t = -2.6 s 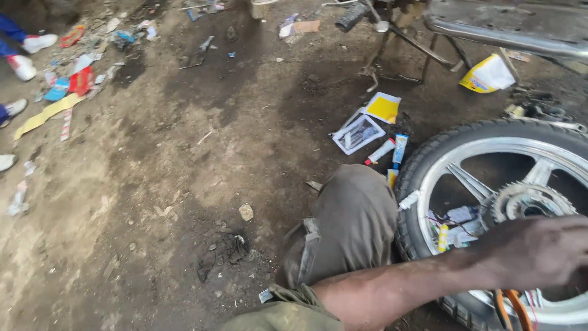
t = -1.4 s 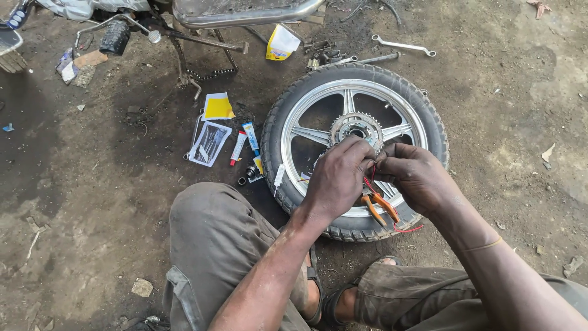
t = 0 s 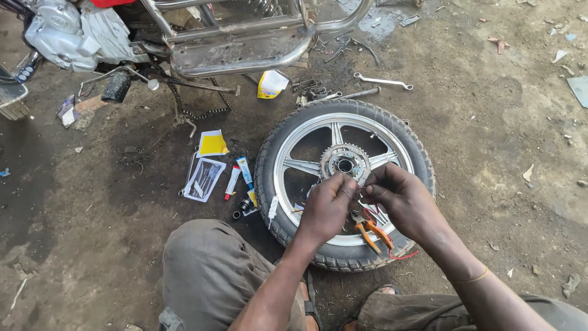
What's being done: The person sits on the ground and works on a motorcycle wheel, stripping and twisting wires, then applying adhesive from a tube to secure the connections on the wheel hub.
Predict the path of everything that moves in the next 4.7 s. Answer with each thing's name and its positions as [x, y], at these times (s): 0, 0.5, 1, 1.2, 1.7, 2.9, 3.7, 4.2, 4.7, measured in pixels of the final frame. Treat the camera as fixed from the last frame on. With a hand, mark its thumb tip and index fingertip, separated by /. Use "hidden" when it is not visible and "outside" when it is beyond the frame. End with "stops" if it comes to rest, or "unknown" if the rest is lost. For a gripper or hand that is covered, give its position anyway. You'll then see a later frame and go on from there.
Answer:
thin red wire: [366, 211] [365, 203] [356, 194] [361, 189] [356, 197] [364, 195] [354, 189] stops
left hand: [353, 179]/[357, 192] [355, 191]/[357, 184] [358, 200]/[360, 190] [357, 192]/[361, 193] [355, 189]/[359, 196] [356, 182]/[358, 188] [352, 185]/[355, 195] [347, 177]/[349, 189] [346, 177]/[352, 189]
right hand: [364, 189]/[362, 185] [359, 194]/[361, 190] [367, 192]/[366, 189] [367, 191]/[363, 187] [360, 194]/[361, 193] [363, 186]/[362, 185] [357, 194]/[361, 192] [363, 185]/[355, 183] [358, 178]/[352, 182]

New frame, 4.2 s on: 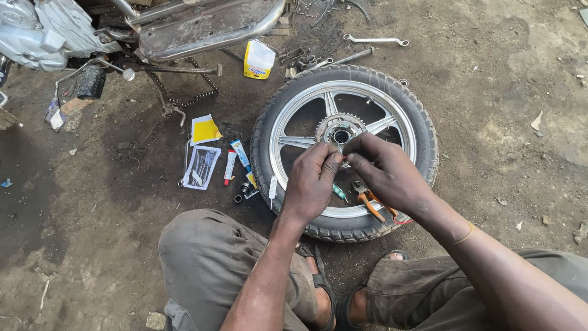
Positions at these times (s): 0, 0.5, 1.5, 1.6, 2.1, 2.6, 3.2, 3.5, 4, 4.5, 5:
orange-handled pliers: [368, 200] [368, 200] [361, 195] [361, 194] [374, 206] [399, 214] [445, 144] [405, 188] [383, 179] [393, 168] [393, 173]
thin red wire: [345, 161] [348, 159] [342, 203] stops
blue and white LED module: hidden hidden [313, 164] [314, 166] [313, 166] [307, 167] [301, 144] [335, 149] [353, 141] [346, 162] [343, 166]
blue and white LED module: hidden hidden [316, 166] [318, 167] [316, 166] [313, 169] [305, 145] [344, 149] [358, 145] [354, 167] [349, 173]
left hand: [337, 150]/[340, 163] [336, 150]/[344, 162] [311, 168]/[310, 164] [316, 166]/[309, 159] [311, 169]/[311, 167] [310, 159]/[310, 151] [291, 141]/[302, 136] [340, 121]/[340, 127] [352, 148]/[362, 111] [354, 148]/[363, 138] [354, 153]/[364, 146]
right hand: [355, 157]/[346, 155] [348, 149]/[343, 154] [367, 208]/[370, 204] [369, 209]/[368, 205] [374, 210]/[385, 213] [397, 212]/[414, 220] [442, 174]/[422, 147] [396, 185]/[379, 171] [378, 200]/[361, 198] [373, 198]/[377, 191] [373, 202]/[398, 213]

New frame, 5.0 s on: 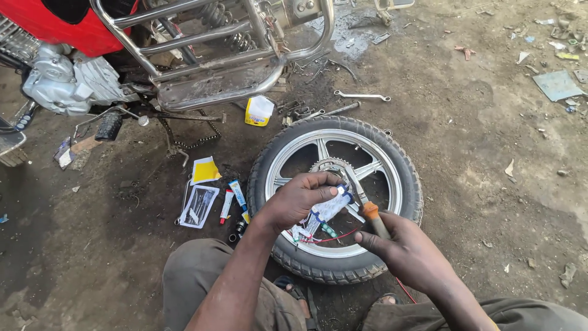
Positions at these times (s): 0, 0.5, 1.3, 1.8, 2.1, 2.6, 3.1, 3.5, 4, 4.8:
orange-handled pliers: [367, 208] [363, 206] [354, 211] [356, 211] [356, 211] [353, 216] [356, 209] [355, 245] [346, 242] [346, 242]
blue and white LED module: [329, 203] [330, 202] [332, 200] [330, 196] [330, 194] [331, 196] [326, 191] [332, 198] [331, 203] [342, 188]
blue and white LED module: [334, 210] [335, 206] [337, 204] [336, 203] [336, 203] [335, 203] [333, 194] [343, 199] [339, 204] [352, 193]
left hand: [338, 191]/[346, 186] [337, 190]/[348, 186] [331, 192]/[332, 195] [333, 191]/[334, 194] [335, 193]/[336, 193] [331, 187]/[336, 187] [329, 181]/[331, 176] [335, 192]/[334, 181] [334, 195]/[339, 182] [340, 195]/[343, 188]
right hand: [355, 235]/[377, 245] [358, 232]/[370, 224] [342, 235]/[356, 243] [343, 235]/[359, 246] [339, 231]/[364, 246] [330, 229]/[340, 244] [343, 224]/[340, 220] [349, 261]/[361, 259] [349, 187]/[342, 188] [352, 198]/[353, 200]

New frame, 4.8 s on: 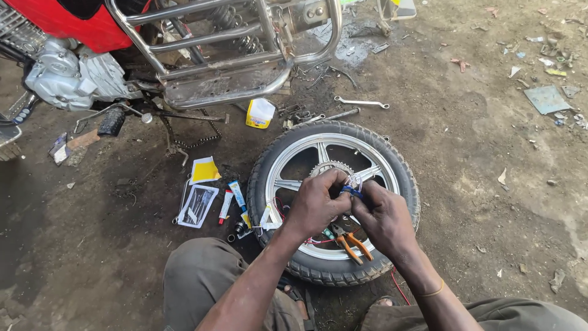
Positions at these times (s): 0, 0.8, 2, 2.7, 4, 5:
blue and white LED module: [348, 188] [351, 191] [338, 186] [345, 255] stops
blue and white LED module: [357, 193] [362, 194] [375, 184] [358, 199] [339, 213] hidden
left hand: [347, 194]/[350, 188] [351, 194]/[352, 192] [343, 189]/[345, 182] [349, 181]/[348, 169] [358, 195]/[356, 187] [340, 204]/[345, 207]
right hand: [357, 199]/[357, 200] [354, 197]/[358, 190] [369, 185]/[370, 176] [358, 195]/[356, 198] [362, 189]/[365, 187] [352, 204]/[348, 203]

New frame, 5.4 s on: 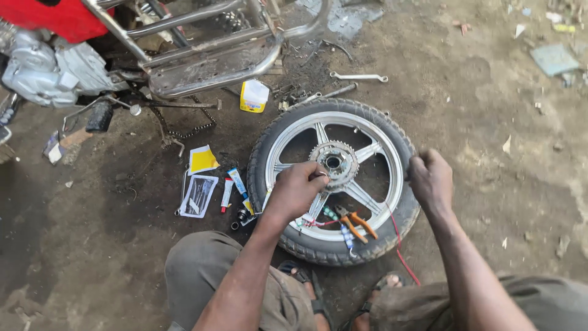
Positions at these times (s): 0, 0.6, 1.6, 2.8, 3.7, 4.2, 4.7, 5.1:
blue and white LED module: hidden [334, 181] hidden hidden hidden [340, 187] [318, 207] [323, 202]
left hand: [328, 187]/[332, 187] [332, 176]/[336, 173] [344, 181]/[344, 174] [328, 180]/[330, 196] [338, 188]/[340, 195] [335, 176]/[342, 182] [332, 177]/[334, 176] [328, 176]/[328, 173]
right hand: [412, 165]/[406, 166] [345, 177]/[342, 176] [350, 180]/[353, 177] [341, 182]/[335, 177] [346, 189]/[344, 190] [360, 196]/[356, 193] [331, 190]/[331, 185] [332, 191]/[333, 194]

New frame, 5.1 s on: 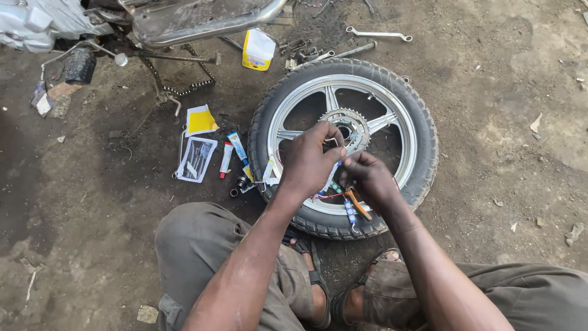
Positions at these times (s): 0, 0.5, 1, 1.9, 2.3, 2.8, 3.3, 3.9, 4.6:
thin red wire: [328, 196] [318, 199] [368, 184] [376, 170] [372, 171] [374, 165] [370, 186] [368, 177] [374, 175]
blue and white LED module: [332, 177] [319, 187] [304, 201] [357, 185] [352, 192] [352, 193] [338, 205] [332, 206] [346, 197]
left hand: [341, 150]/[341, 145] [327, 139]/[326, 130] [332, 147]/[333, 140] [366, 150]/[350, 147] [368, 157]/[355, 155] [368, 156]/[353, 154] [376, 171]/[365, 159] [373, 171]/[372, 166] [367, 168]/[369, 167]
right hand: [341, 164]/[343, 166] [325, 198]/[325, 196] [355, 164]/[354, 166] [374, 160]/[375, 153] [369, 163]/[372, 156] [378, 160]/[379, 159] [376, 161]/[365, 147] [374, 164]/[368, 161] [381, 160]/[375, 160]

